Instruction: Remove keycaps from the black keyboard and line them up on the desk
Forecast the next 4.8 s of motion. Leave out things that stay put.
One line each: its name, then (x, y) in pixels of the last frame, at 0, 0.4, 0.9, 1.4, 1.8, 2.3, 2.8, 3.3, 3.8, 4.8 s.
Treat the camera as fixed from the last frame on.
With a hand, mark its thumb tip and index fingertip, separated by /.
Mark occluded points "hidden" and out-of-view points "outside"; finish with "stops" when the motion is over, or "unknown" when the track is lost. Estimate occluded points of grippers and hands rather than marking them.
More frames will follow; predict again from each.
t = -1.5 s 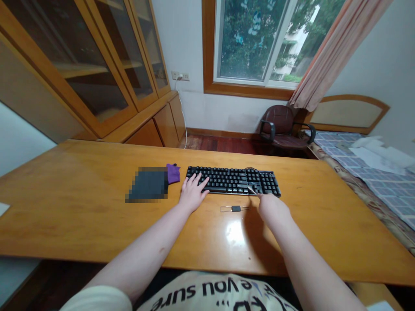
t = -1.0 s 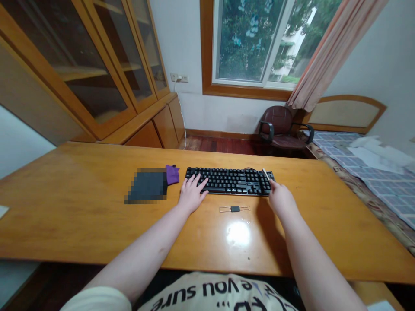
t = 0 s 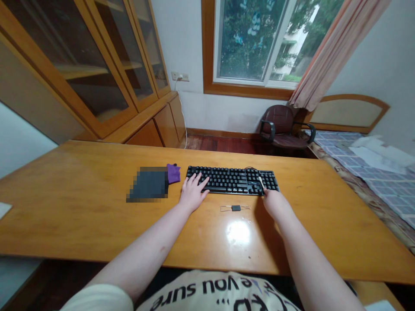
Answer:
white toothbrush: (264, 187) (269, 205) (268, 194) (270, 200) (282, 201) (292, 200) (306, 198) (284, 181) (269, 186) (235, 197)
right hand: (267, 197)/(263, 191) (277, 215)/(270, 210) (277, 204)/(270, 198) (279, 209)/(272, 203) (294, 207)/(289, 205) (302, 204)/(298, 202) (311, 202)/(308, 203) (287, 188)/(285, 185) unknown

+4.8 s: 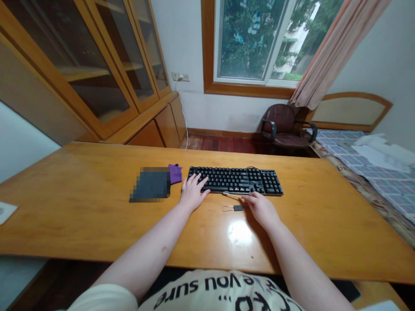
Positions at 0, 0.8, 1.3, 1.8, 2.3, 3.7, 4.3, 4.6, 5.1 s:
white toothbrush: (237, 197) (248, 194) (285, 199) (230, 193) (224, 197) (215, 191) (182, 188) (177, 183) (177, 168)
left hand: (208, 190)/(207, 178) (209, 191)/(208, 178) (208, 190)/(207, 178) (236, 201)/(239, 201) (219, 198)/(220, 198) (211, 193)/(213, 192) (177, 190)/(178, 189) (171, 186)/(171, 185) (174, 170)/(176, 168)
right hand: (247, 200)/(242, 198) (260, 199)/(255, 197) (290, 206)/(289, 205) (241, 208)/(241, 204) (278, 185)/(281, 179) (262, 193)/(277, 176) stops

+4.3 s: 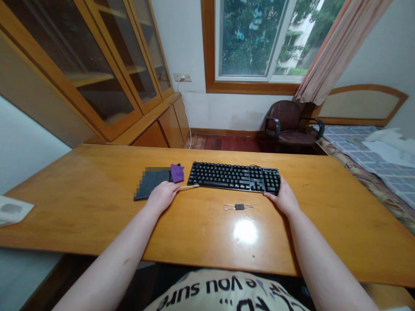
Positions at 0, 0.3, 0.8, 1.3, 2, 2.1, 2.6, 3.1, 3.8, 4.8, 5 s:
white toothbrush: (184, 187) (180, 182) (179, 168) (186, 170) (181, 185) (178, 189) (183, 184) (189, 166) (191, 163) (214, 168) (214, 160)
left hand: (179, 189)/(181, 189) (173, 185)/(174, 185) (176, 170)/(179, 168) (183, 171)/(186, 169) (178, 190)/(181, 188) (174, 191)/(177, 190) (179, 188)/(183, 186) (187, 171)/(189, 167) (192, 167)/(193, 165) (213, 172)/(215, 174) (214, 164)/(214, 162)

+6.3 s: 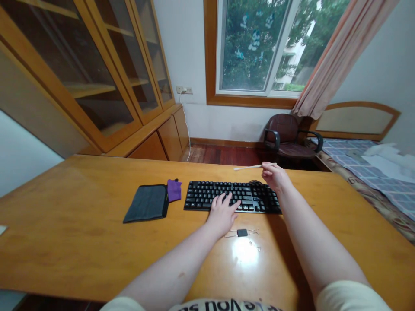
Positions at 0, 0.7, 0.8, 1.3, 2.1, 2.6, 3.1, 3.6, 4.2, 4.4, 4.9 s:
white toothbrush: (255, 167) (233, 172) (232, 172) (236, 161) (217, 169) (214, 172) (215, 171) (216, 168) (201, 166) stops
right hand: (262, 164)/(264, 164) (229, 159)/(233, 163) (227, 160)/(232, 163) (234, 152)/(235, 157) (216, 158)/(218, 163) (210, 162)/(213, 165) (211, 162)/(214, 165) (213, 159)/(215, 163) (201, 156)/(202, 161) stops

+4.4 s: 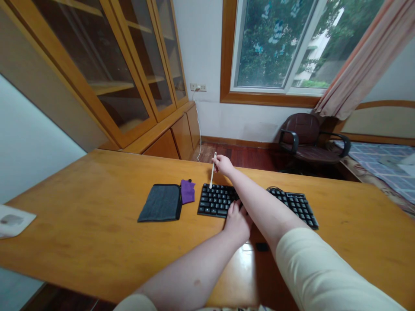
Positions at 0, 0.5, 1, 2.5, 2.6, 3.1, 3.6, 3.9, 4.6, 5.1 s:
white toothbrush: (213, 170) (214, 170) (216, 181) (259, 192) (262, 193) (279, 195) (292, 196) (295, 207) (274, 208) (278, 214)
right hand: (213, 158)/(214, 163) (216, 159)/(217, 163) (221, 176)/(224, 179) (270, 192)/(273, 196) (273, 193)/(277, 198) (290, 195)/(295, 200) (302, 197)/(308, 203) (308, 217)/(303, 211) (281, 224)/(276, 210) (288, 234)/(279, 216)

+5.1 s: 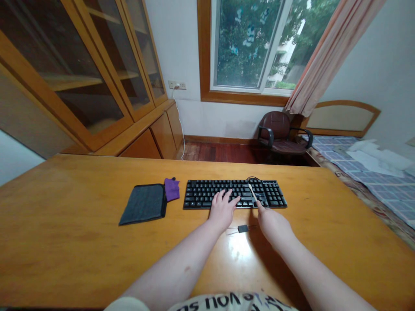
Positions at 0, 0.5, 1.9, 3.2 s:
white toothbrush: (256, 200) (271, 187) (273, 180) (278, 175)
right hand: (264, 215)/(258, 202) (276, 199)/(273, 190) (284, 191)/(279, 185) (284, 180)/(280, 179)

